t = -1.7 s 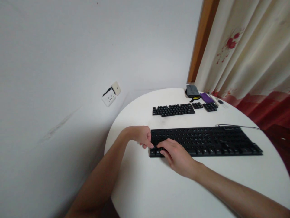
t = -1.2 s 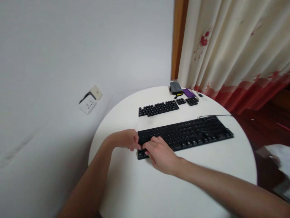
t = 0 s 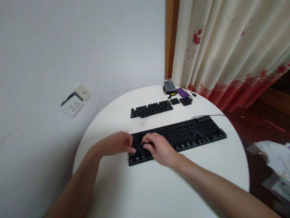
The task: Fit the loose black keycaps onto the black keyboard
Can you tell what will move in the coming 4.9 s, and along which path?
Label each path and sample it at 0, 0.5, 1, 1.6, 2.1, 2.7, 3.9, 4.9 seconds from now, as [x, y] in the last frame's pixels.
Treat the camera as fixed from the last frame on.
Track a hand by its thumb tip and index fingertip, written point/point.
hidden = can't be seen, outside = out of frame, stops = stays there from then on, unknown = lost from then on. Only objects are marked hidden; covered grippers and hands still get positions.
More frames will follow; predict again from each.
black keycap: [143, 144] [147, 135] [149, 133] [142, 153] [140, 154] hidden [142, 152] [142, 152]
left hand: [134, 152]/[127, 150] [144, 134]/[144, 137] [147, 134]/[148, 136] [143, 134]/[144, 136] [144, 136]/[143, 138] [141, 129]/[142, 131] [140, 119]/[139, 122] [141, 121]/[142, 118]
right hand: [146, 146]/[143, 145] [148, 137]/[147, 135] [148, 138]/[148, 137] [142, 154]/[141, 155] [140, 157]/[145, 159] [140, 156]/[143, 160] [156, 134]/[154, 135] [146, 120]/[144, 120]

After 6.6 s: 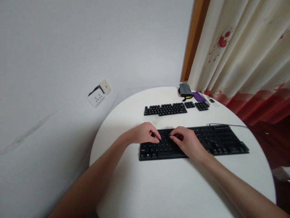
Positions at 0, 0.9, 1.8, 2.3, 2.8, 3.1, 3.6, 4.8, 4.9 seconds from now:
black keycap: [160, 140] [158, 148] [159, 149] [159, 149] [158, 150] hidden hidden hidden hidden
black keycap: [170, 136] [169, 138] [168, 139] [168, 139] [168, 140] [166, 142] [163, 146] [161, 149] [162, 149]
left hand: [159, 143]/[161, 140] [157, 150]/[159, 148] [157, 151]/[159, 149] [156, 151]/[159, 149] [158, 149]/[158, 149] [158, 150]/[156, 147] [156, 149]/[156, 148] [158, 147]/[157, 148] [158, 148]/[156, 148]
right hand: [172, 137]/[171, 137] [170, 139]/[169, 139] [170, 140]/[168, 140] [170, 141]/[168, 141] [169, 141]/[168, 141] [167, 143]/[166, 144] [164, 147]/[163, 147] [172, 148]/[160, 151] [171, 147]/[160, 151]

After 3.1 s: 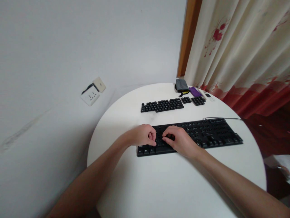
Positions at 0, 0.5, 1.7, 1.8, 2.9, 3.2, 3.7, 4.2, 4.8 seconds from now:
black keycap: [163, 137] [160, 141] [158, 144] [159, 144] [160, 145] [159, 145] [159, 145] hidden hidden
left hand: [155, 146]/[153, 143] [154, 145]/[153, 143] [155, 143]/[154, 144] [156, 143]/[154, 144] [157, 143]/[153, 142] [156, 143]/[154, 142] [157, 143]/[154, 142] [156, 121]/[157, 123] [158, 115]/[159, 110]
right hand: [164, 138]/[163, 139] [161, 142]/[160, 143] [168, 142]/[157, 146] [168, 142]/[157, 146] [167, 143]/[160, 149] [165, 144]/[160, 149] [165, 144]/[160, 150] [169, 137]/[162, 140] [169, 138]/[163, 141]

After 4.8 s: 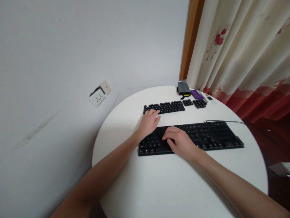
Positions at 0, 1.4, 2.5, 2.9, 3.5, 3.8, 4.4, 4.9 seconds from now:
black keycap: hidden [158, 115] [158, 117] [159, 116] [162, 128] [162, 132] [164, 135] [164, 142]
black keycap: [162, 113] [162, 113] [162, 113] [163, 115] [168, 128] [168, 131] [172, 127] [171, 127]
left hand: [159, 117]/[160, 112] [160, 117]/[160, 116] [162, 121]/[162, 121] [163, 118]/[162, 114] [164, 130]/[164, 129] [164, 134]/[165, 134] [164, 139]/[165, 135] [164, 143]/[165, 143]
right hand: [169, 139]/[163, 142] [173, 135]/[167, 138] [174, 134]/[167, 137] [174, 134]/[167, 137] [171, 132]/[168, 128] [167, 135]/[164, 134] [172, 129]/[171, 129] [172, 129]/[171, 129]

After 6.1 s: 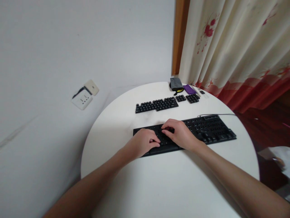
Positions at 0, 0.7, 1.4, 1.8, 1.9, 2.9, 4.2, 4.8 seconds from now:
black keycap: [162, 130] [163, 130] [161, 143] [161, 143] [161, 143] [162, 145] hidden hidden
left hand: [160, 145]/[161, 145] [159, 143]/[158, 141] [158, 143]/[158, 144] [158, 143]/[157, 144] [158, 143]/[157, 144] [159, 143]/[157, 145] [154, 129]/[156, 131] [155, 128]/[159, 130]
right hand: [164, 131]/[162, 131] [165, 132]/[163, 133] [164, 144]/[161, 145] [164, 145]/[163, 148] [165, 145]/[164, 148] [166, 146]/[167, 150] [161, 145]/[162, 150] [163, 138]/[161, 140]

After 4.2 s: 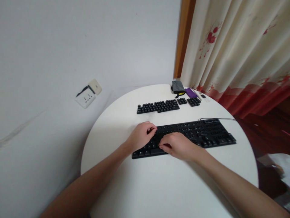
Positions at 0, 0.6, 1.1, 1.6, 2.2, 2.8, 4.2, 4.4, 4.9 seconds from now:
black keycap: [159, 111] [159, 111] [159, 111] [158, 112] [149, 118] [149, 120] [164, 137] [165, 138] [168, 143]
black keycap: [162, 111] [162, 111] [162, 111] [157, 113] [152, 117] [153, 119] [174, 127] stops
left hand: [155, 130]/[157, 132] [156, 129]/[160, 131] [157, 130]/[159, 132] [149, 123]/[152, 124] [145, 120]/[148, 118] [150, 123]/[154, 120] [163, 138]/[167, 137] [165, 139]/[168, 138] [169, 144]/[171, 143]
right hand: [162, 146]/[163, 151] [164, 139]/[161, 141] [163, 119]/[163, 114] [157, 116]/[159, 113] [150, 125]/[150, 120] [155, 121]/[152, 120] [174, 130]/[173, 128] stops

